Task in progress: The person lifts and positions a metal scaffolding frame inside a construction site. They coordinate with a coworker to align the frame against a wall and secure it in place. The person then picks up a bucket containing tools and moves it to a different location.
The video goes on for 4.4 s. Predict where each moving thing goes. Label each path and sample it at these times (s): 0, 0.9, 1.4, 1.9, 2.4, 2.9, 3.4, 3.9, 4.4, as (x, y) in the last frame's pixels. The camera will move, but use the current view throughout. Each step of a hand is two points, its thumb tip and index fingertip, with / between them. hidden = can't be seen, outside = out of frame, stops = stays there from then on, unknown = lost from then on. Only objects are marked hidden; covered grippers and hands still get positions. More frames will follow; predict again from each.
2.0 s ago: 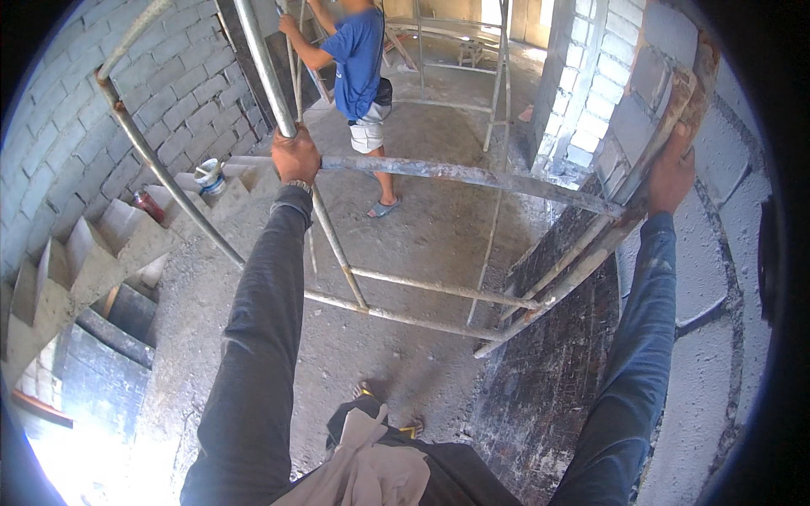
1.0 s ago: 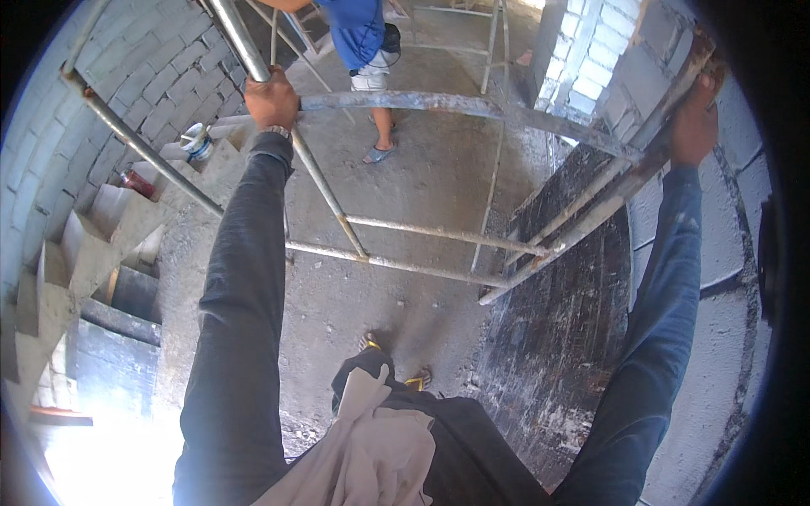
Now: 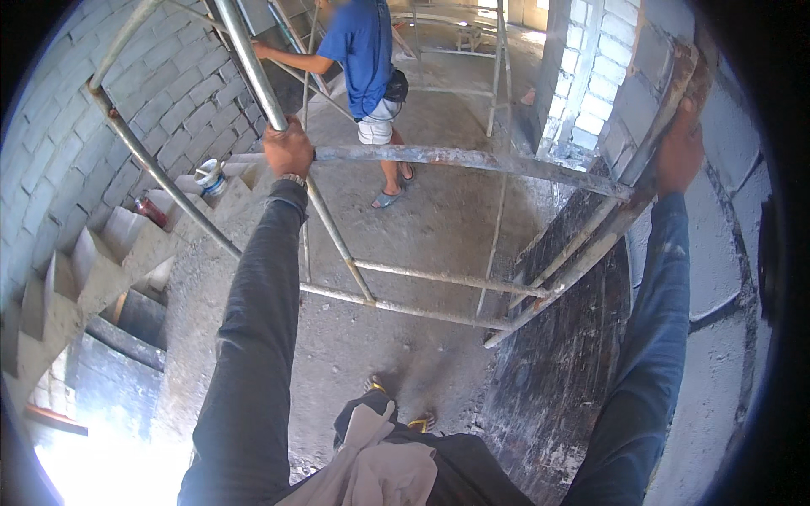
right hand: (682, 101)/(683, 115) (687, 105)/(684, 114) (691, 100)/(686, 105) (680, 117)/(696, 121) (692, 108)/(687, 119) stops

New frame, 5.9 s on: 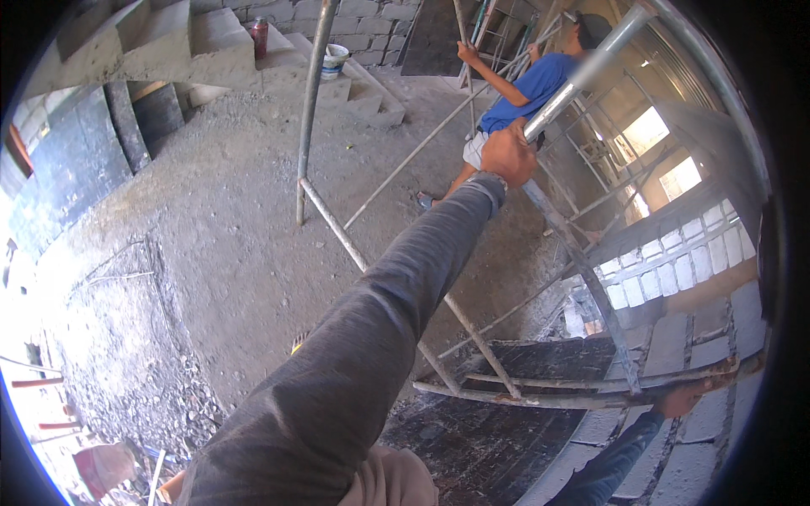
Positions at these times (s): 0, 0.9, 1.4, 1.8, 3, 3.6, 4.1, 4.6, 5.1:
left hand: (533, 147)/(528, 131) (532, 140)/(524, 128) (524, 139)/(518, 130) (522, 139)/(515, 124) (514, 130)/(506, 124) (516, 131)/(509, 122) (515, 133)/(511, 127) stops

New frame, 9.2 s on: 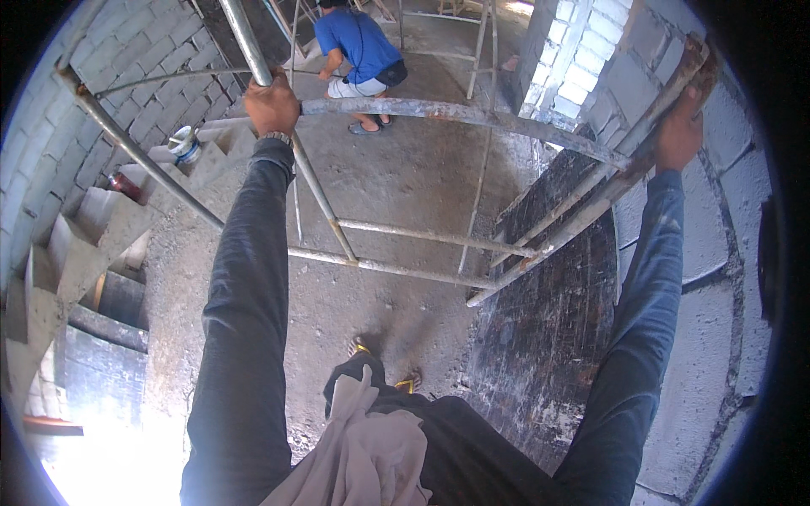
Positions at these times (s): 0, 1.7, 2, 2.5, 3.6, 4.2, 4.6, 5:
metal scaffolding frame: (351, 105) (347, 107) (344, 111) (345, 117) (332, 124) (330, 126) (335, 129) (335, 133)
left hand: (282, 71)/(280, 77) (279, 71)/(277, 76) (276, 73)/(275, 78) (276, 77)/(274, 82) (266, 80)/(265, 86) (262, 87)/(263, 81) stops
right hand: (686, 89)/(681, 103) (689, 92)/(684, 107) (692, 93)/(686, 104) (700, 102)/(695, 110) (716, 111)/(710, 121) (723, 120)/(719, 127) (727, 132)/(724, 138) (732, 136)/(731, 142)

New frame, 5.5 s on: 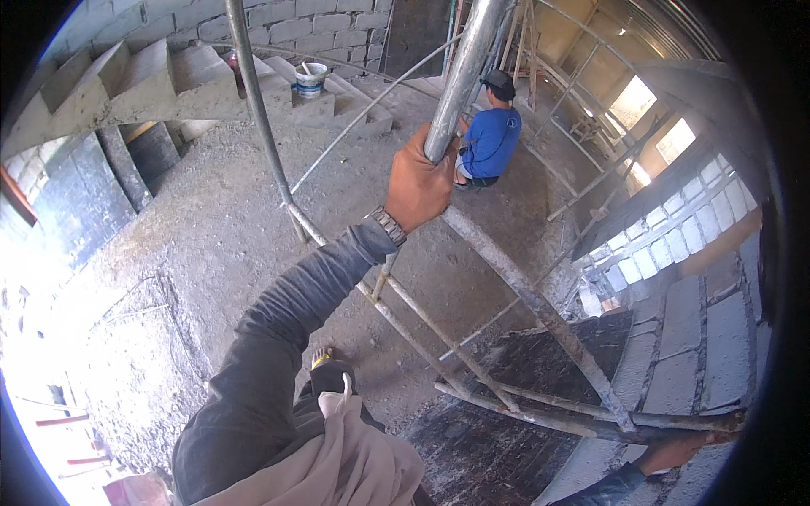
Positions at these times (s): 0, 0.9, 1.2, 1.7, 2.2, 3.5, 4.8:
metal scaffolding frame: (480, 240) (478, 240) (476, 243) (461, 262) stops
left hand: (466, 144)/(463, 144) (465, 145)/(461, 145) (462, 149)/(459, 146) (431, 158)/(430, 155) (433, 156)/(428, 152) (429, 159)/(426, 157) (377, 207)/(390, 182)
right hand: (709, 434)/(704, 428) (709, 433)/(708, 433) (705, 437)/(708, 431) (694, 460)/(695, 445) (689, 458)/(696, 448) (686, 465)/(688, 453) (688, 457)/(692, 446)

